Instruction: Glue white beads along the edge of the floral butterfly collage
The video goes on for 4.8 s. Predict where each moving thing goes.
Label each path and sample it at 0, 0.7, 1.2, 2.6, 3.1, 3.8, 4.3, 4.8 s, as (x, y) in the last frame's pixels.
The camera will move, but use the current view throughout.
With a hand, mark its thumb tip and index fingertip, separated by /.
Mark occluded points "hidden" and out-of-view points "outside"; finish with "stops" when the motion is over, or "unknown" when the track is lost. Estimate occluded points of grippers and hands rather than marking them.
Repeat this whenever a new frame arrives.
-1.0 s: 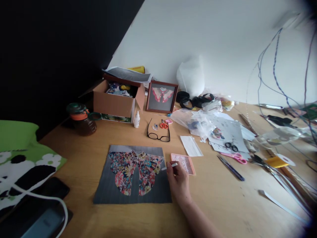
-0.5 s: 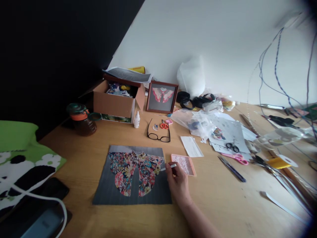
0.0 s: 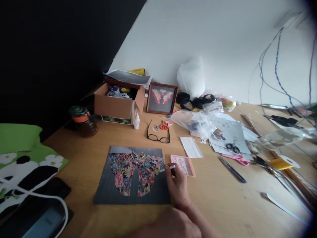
white bead picker pen: (168, 168) (167, 168) (167, 168) (167, 168) (174, 169) (207, 207) (209, 204) (199, 163)
left hand: outside (160, 195)/(164, 200) (161, 196)/(163, 203) (161, 197)/(162, 205) (165, 198)/(165, 203) (171, 208)/(167, 213) (170, 207)/(168, 213) (164, 198)/(165, 201)
right hand: (166, 166)/(166, 171) (165, 166)/(166, 171) (165, 166)/(165, 170) (165, 166)/(166, 170) (172, 166)/(172, 170) (203, 206)/(198, 194) (207, 204)/(201, 192) (199, 162)/(193, 165)

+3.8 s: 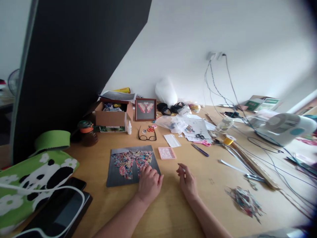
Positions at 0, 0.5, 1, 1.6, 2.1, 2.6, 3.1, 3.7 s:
white bead picker pen: (183, 170) (184, 168) (175, 146) (175, 148) stops
left hand: (161, 174)/(159, 180) (161, 174)/(160, 179) (156, 171)/(158, 174) (157, 171)/(160, 172) (158, 173)/(160, 175) stops
right hand: (180, 169)/(178, 165) (182, 167)/(180, 164) (174, 144)/(172, 148) (173, 147)/(174, 153) stops

